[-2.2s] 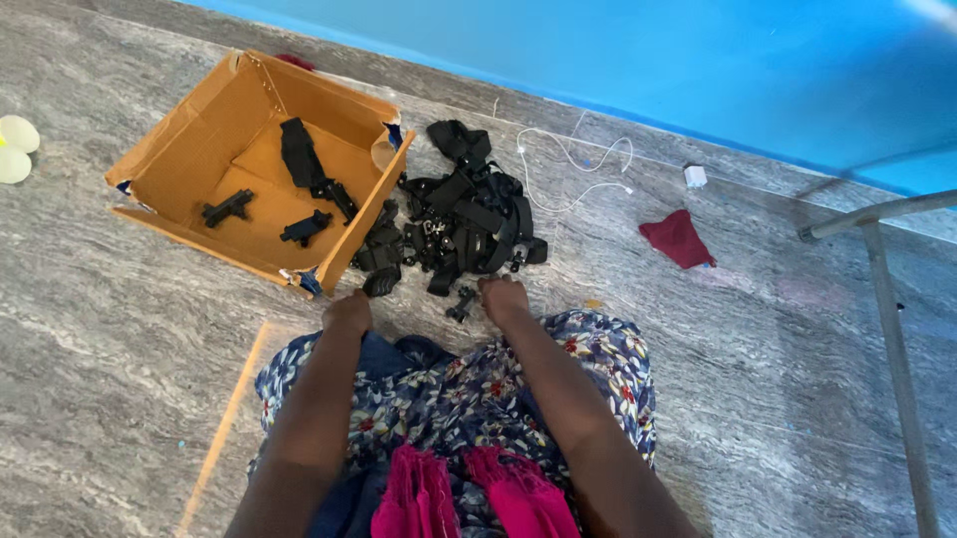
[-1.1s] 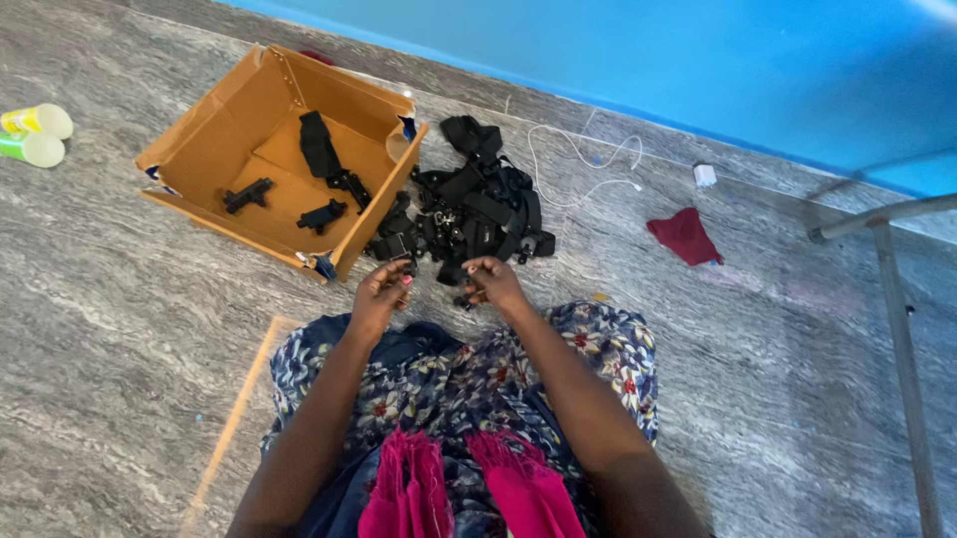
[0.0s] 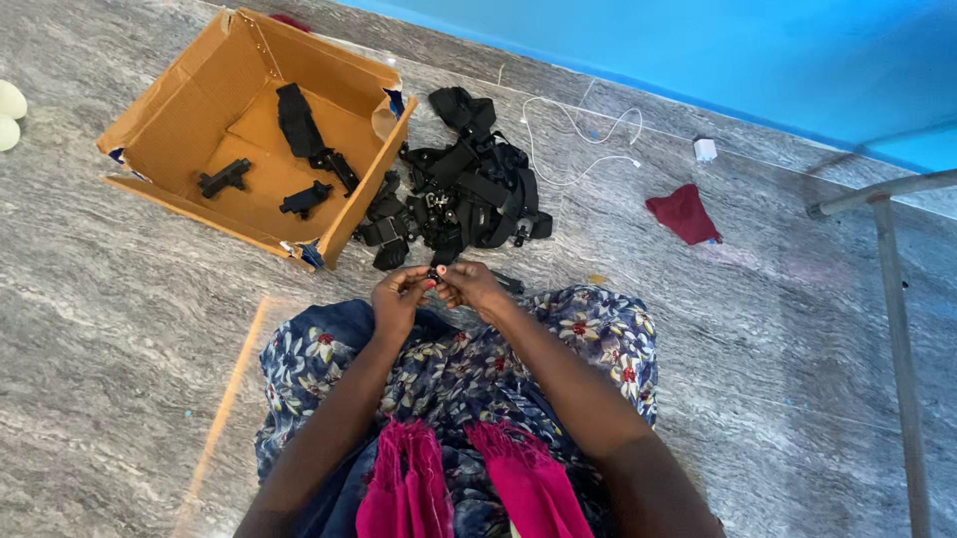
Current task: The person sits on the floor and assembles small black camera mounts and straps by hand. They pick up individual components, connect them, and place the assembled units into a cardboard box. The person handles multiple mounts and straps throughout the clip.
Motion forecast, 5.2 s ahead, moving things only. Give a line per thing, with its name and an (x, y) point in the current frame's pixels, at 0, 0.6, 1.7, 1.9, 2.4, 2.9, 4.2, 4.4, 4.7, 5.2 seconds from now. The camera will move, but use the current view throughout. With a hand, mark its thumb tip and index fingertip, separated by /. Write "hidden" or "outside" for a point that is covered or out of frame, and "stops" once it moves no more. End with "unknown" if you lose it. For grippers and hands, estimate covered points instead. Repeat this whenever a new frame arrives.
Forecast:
small black camera mount: (432, 276) (435, 273) (443, 282) (440, 279) (452, 293) (446, 286) (424, 283) (427, 281) (425, 281) (415, 272)
left hand: (427, 279)/(426, 269) (430, 281)/(428, 266) (436, 283)/(435, 274) (435, 283)/(434, 273) (443, 293)/(445, 282) (449, 291)/(441, 294) (411, 268)/(426, 292) (414, 267)/(427, 293) (413, 267)/(427, 291) (405, 266)/(419, 270)
right hand: (441, 268)/(440, 282) (445, 259)/(441, 275) (452, 262)/(448, 283) (446, 262)/(451, 295) (453, 272)/(454, 299) (452, 267)/(453, 284) (441, 264)/(429, 261) (440, 263)/(423, 262) (438, 259)/(428, 265) (496, 240)/(492, 238)

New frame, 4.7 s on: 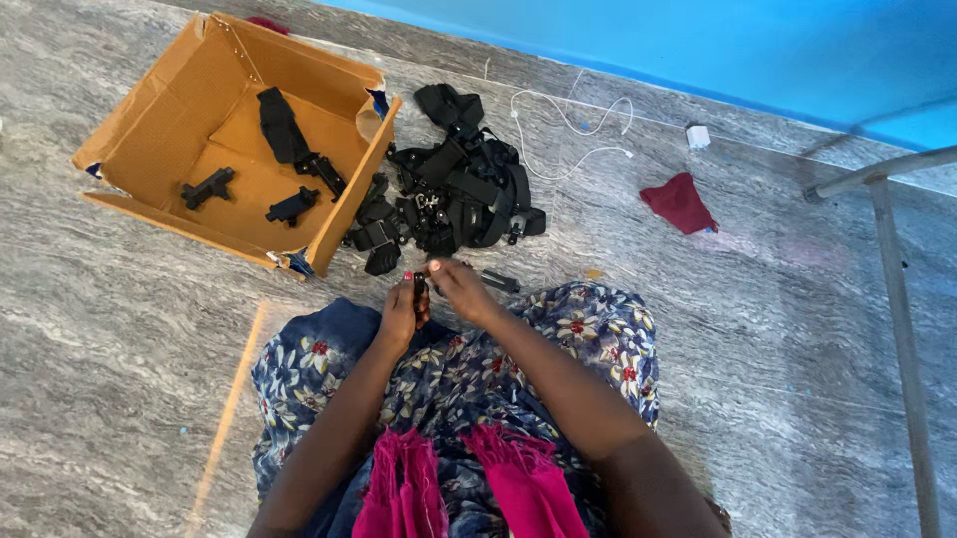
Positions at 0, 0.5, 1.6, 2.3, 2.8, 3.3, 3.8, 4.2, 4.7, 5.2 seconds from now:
left hand: (406, 273)/(422, 296) (398, 271)/(412, 274) (412, 273)/(425, 263) (416, 276)/(417, 259) (417, 279)/(415, 265) (412, 276)/(410, 266) (413, 278)/(412, 268) (414, 276)/(413, 267) (422, 280)/(420, 265) (426, 285)/(424, 270)
right hand: (431, 263)/(421, 269) (490, 240)/(486, 238) (484, 261)/(482, 253) (432, 274)/(428, 262) (426, 265)/(436, 277) (443, 275)/(417, 260) (450, 268)/(431, 255) (427, 270)/(425, 255) (426, 269)/(432, 261) (433, 263)/(437, 281)

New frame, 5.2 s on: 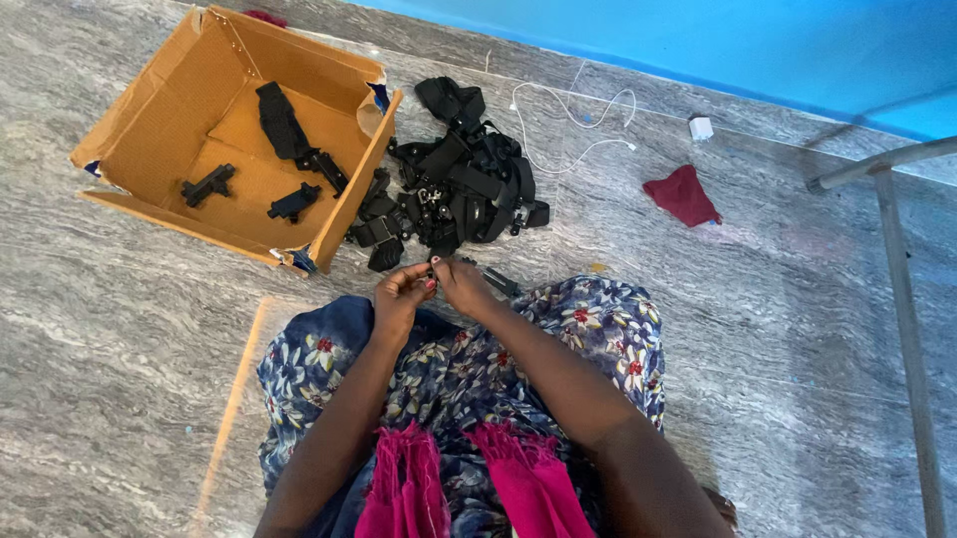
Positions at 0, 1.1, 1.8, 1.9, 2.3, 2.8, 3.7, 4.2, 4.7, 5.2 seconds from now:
small black camera mount: (432, 275) (429, 274) (293, 224) (288, 244) stops
black head strap with mount plate: hidden hidden hidden hidden hidden (508, 190) (497, 189) (487, 231) (454, 238) (416, 236)
left hand: (429, 281)/(427, 266) (429, 284)/(429, 268) (355, 253)/(330, 232) (381, 260)/(375, 241) (410, 274)/(416, 265) (405, 274)/(412, 262) (400, 268)/(403, 257) (422, 288)/(431, 262) (390, 275)/(401, 272) (396, 245)/(386, 226)
right hand: (436, 259)/(439, 277) (435, 256)/(439, 284) (472, 251)/(478, 250) (463, 254)/(467, 249) (444, 263)/(443, 255) (504, 214)/(505, 206) (524, 189)/(517, 178) (525, 207)/(500, 170) (525, 201)/(506, 183) (475, 237)/(479, 202)

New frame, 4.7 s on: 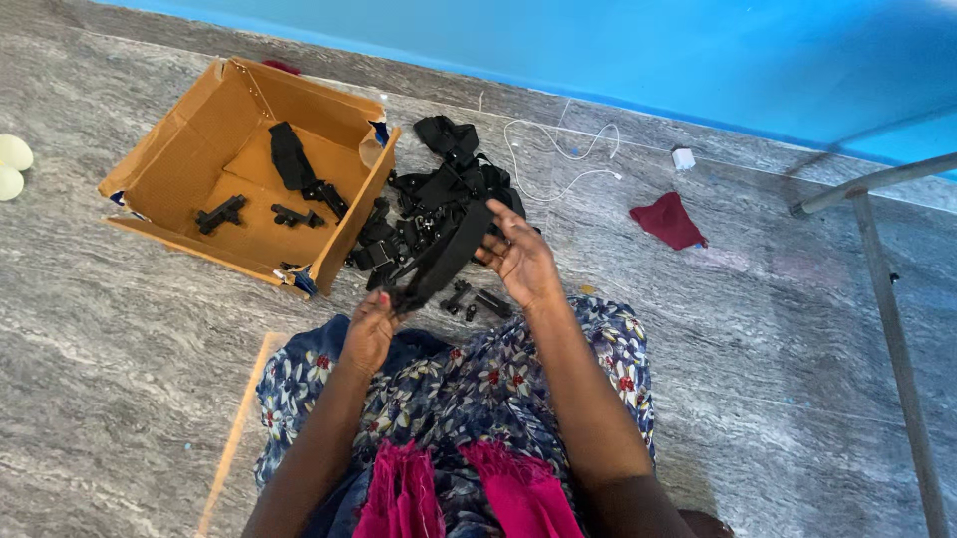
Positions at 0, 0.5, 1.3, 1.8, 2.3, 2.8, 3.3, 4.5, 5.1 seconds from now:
black head strap with mount plate: (446, 257) (410, 256) (422, 254) (475, 295) (286, 178) (242, 224) stops
small black camera mount: hidden hidden hidden hidden hidden (467, 289) (429, 280) (422, 283) (414, 284)
left hand: (385, 293)/(396, 291) (388, 261)/(380, 245) (420, 244)/(415, 228) (471, 331)/(455, 298) (306, 179)/(304, 159) (404, 283)/(403, 261) (416, 296)/(414, 281) (409, 295)/(412, 278) (408, 294)/(409, 278)
right hand: (509, 219)/(492, 204) (466, 256)/(470, 224) (439, 260)/(445, 255) (497, 238)/(488, 233) (459, 259)/(456, 257) (473, 315)/(483, 302) (433, 285)/(434, 272) (440, 276)/(431, 270) (422, 285)/(423, 277)

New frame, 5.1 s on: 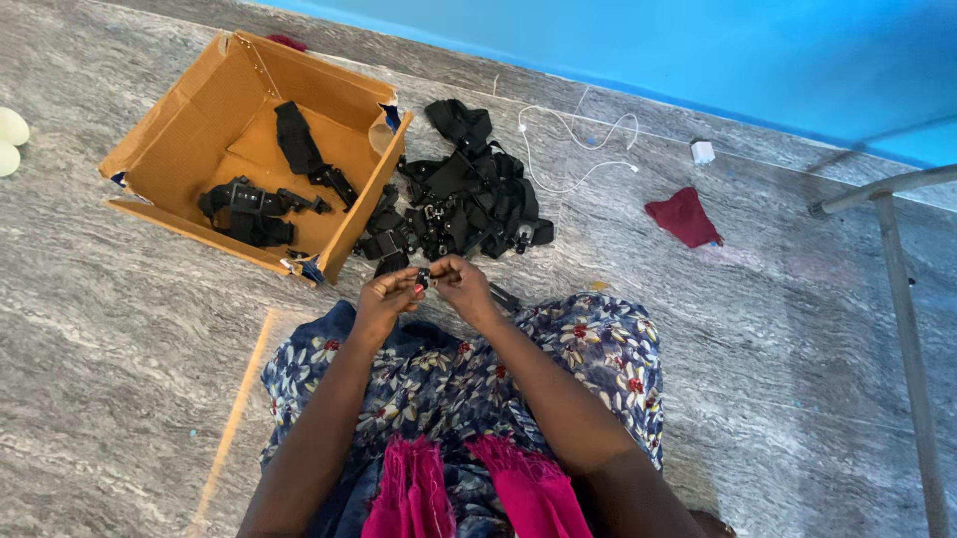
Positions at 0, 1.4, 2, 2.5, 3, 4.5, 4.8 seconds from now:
small black camera mount: (423, 278) (429, 283) (424, 277) (425, 279) (426, 278) (303, 235) (303, 235)
left hand: (416, 288)/(417, 272) (419, 292)/(422, 280) (415, 289)/(417, 276) (418, 289)/(419, 276) (418, 291)/(418, 274) (377, 477)/(411, 437) (381, 502)/(391, 477)
right hand: (431, 280)/(432, 271) (436, 282)/(436, 276) (430, 285)/(432, 272) (429, 284)/(431, 271) (436, 276)/(435, 276) (490, 255)/(493, 257) (509, 242)/(513, 251)

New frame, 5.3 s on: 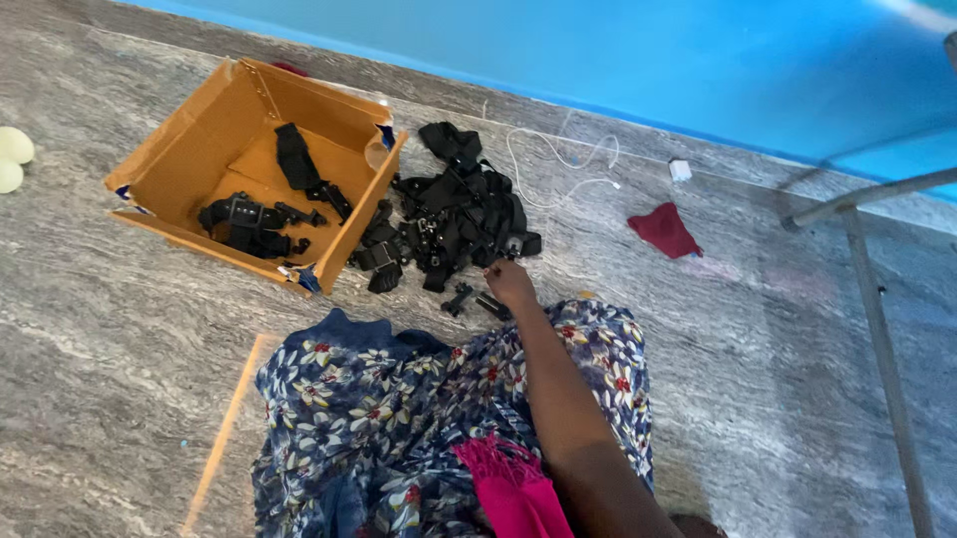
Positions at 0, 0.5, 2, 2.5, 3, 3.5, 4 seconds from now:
black elastic strap with buckle: (380, 253) (380, 253) (439, 175) (387, 171) (359, 221) (412, 209) (475, 176)
right hand: (487, 271)/(494, 275) (417, 287)/(417, 269) (695, 331)/(655, 347) (659, 532)/(590, 473) (476, 311)/(478, 306) (417, 206)/(423, 170) (508, 170)/(513, 173)

